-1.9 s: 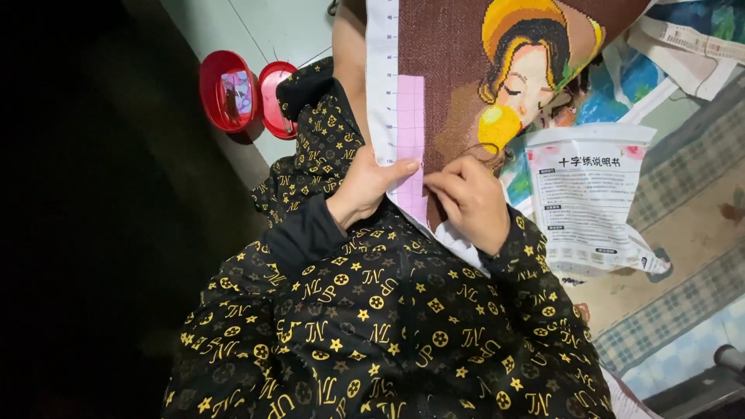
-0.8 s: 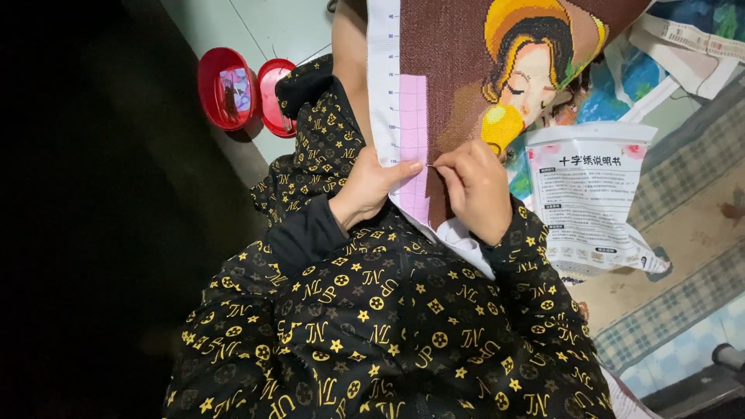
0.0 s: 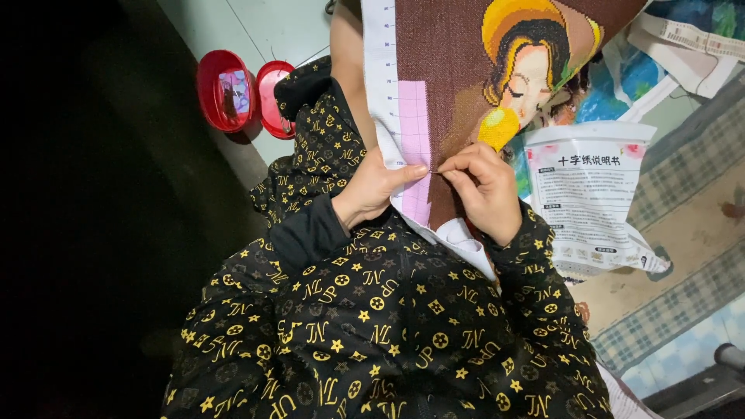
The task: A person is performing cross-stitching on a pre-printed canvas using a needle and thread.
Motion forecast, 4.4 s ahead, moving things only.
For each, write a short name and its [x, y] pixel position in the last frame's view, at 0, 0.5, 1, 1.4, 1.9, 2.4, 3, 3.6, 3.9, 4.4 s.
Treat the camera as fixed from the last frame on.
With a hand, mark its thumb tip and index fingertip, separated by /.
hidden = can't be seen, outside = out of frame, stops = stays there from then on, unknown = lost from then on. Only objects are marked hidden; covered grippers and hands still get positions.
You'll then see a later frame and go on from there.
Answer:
needle with brown thread: [434, 172] [437, 175] [445, 74] outside [470, 95] [443, 165] [437, 166] stops
left hand: [427, 172]/[424, 148] [425, 169]/[419, 150] [415, 174]/[417, 160] [412, 175]/[415, 155] [408, 132]/[409, 125] [413, 138]/[414, 130] [417, 155]/[418, 142] [423, 165]/[419, 149] stops
right hand: [446, 170]/[442, 169] [450, 178]/[440, 180] outside outside [488, 89]/[479, 84] [455, 160]/[448, 160] [540, 258]/[545, 279] [446, 171]/[435, 165] [446, 175]/[434, 168] [443, 168]/[436, 167]

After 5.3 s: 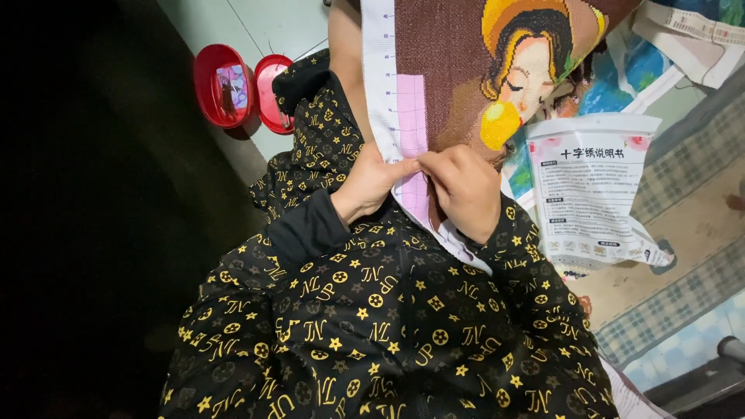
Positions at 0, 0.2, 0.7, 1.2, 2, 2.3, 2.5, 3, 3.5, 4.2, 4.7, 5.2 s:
needle with brown thread: [420, 162] [440, 159] [442, 174] [426, 162] [428, 164] [429, 166] [430, 167] [414, 163] [568, 175] [426, 160] stops
right hand: [428, 162]/[419, 158] [460, 154]/[451, 156] [459, 170]/[454, 168] [444, 166]/[433, 163] [445, 160]/[434, 161] [446, 161]/[435, 162] [444, 164]/[436, 163] [422, 159]/[415, 156] [571, 172]/[595, 165] [443, 165]/[432, 159] [441, 163]/[433, 160] [446, 159]/[434, 160]

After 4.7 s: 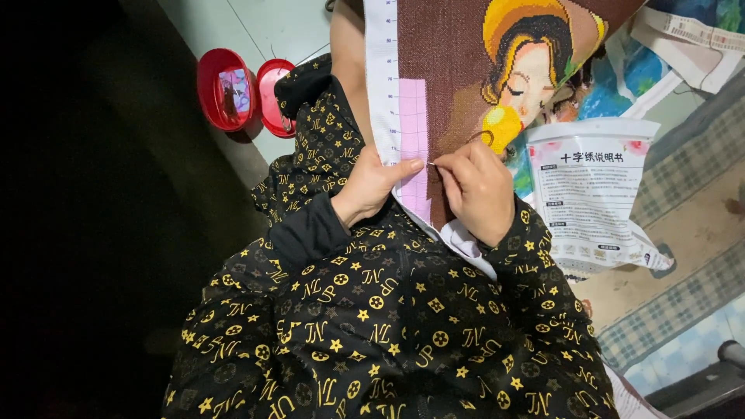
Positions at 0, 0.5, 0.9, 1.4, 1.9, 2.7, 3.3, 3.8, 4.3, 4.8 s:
needle with brown thread: [431, 163] [431, 166] [430, 167] [537, 183] [428, 161] stops
right hand: [443, 165]/[435, 162] [448, 162]/[436, 163] [432, 165]/[428, 161] [544, 179]/[549, 170] [445, 167]/[432, 161] [444, 166]/[432, 163] [444, 170]/[433, 164] [444, 162]/[435, 162] stops

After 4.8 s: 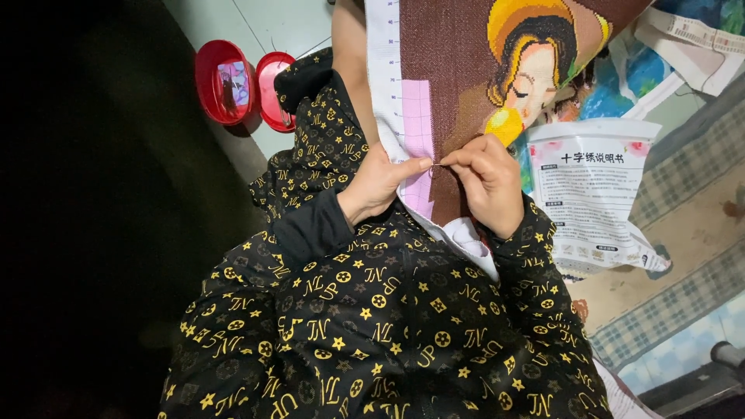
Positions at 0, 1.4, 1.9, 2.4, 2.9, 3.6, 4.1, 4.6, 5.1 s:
printed cross-stitch canvas: [476, 101] [489, 87] [471, 82] [473, 81] [474, 82] [468, 84] stops
needle with brown thread: [436, 164] [584, 268] [439, 145] [428, 138] [429, 140] stops
left hand: [433, 164]/[428, 137] [426, 148]/[429, 134] [422, 142]/[415, 124] [421, 141]/[414, 126] [421, 142]/[414, 126] [421, 140]/[417, 121] stops
right hand: [454, 160]/[443, 160] [623, 309]/[681, 303] [450, 147]/[442, 142] [445, 146]/[432, 140] [444, 140]/[434, 137] [446, 139]/[432, 141] [449, 141]/[433, 143] stops

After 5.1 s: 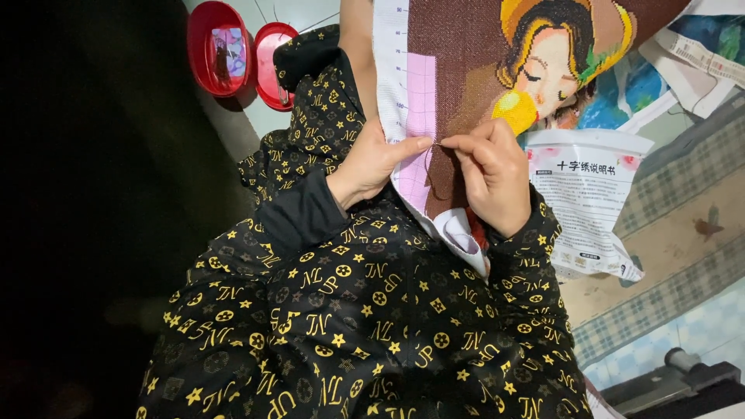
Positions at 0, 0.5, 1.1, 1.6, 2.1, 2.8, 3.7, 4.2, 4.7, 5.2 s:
right hand: [462, 146]/[443, 141] [462, 148]/[442, 142] [462, 149]/[441, 143] [456, 143]/[444, 141] [460, 143]/[445, 142] [437, 143]/[426, 137] [460, 149]/[448, 141] [457, 152]/[443, 143] [455, 139]/[445, 140] [471, 143]/[448, 141]

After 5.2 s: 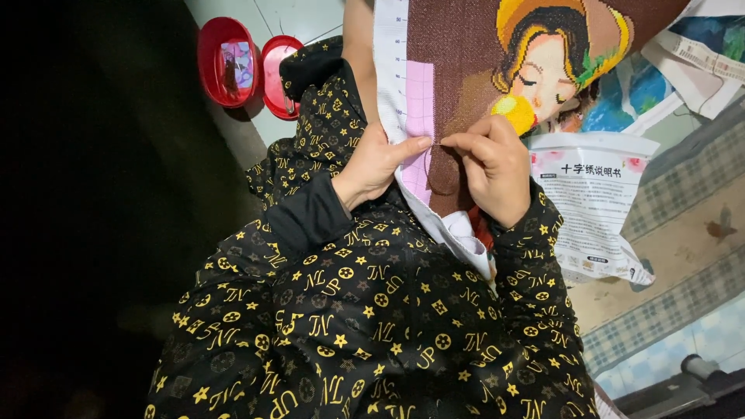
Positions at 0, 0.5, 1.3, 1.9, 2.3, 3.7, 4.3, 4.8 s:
needle with brown thread: [436, 143] [436, 144] [430, 145] [453, 153] [433, 141] [435, 143] [435, 144] [425, 143]
right hand: [467, 144]/[444, 142] [458, 143]/[443, 142] [443, 143]/[433, 143] [465, 154]/[459, 153] [451, 146]/[440, 141] [454, 143]/[443, 144] [456, 140]/[442, 142] [430, 142]/[423, 141]

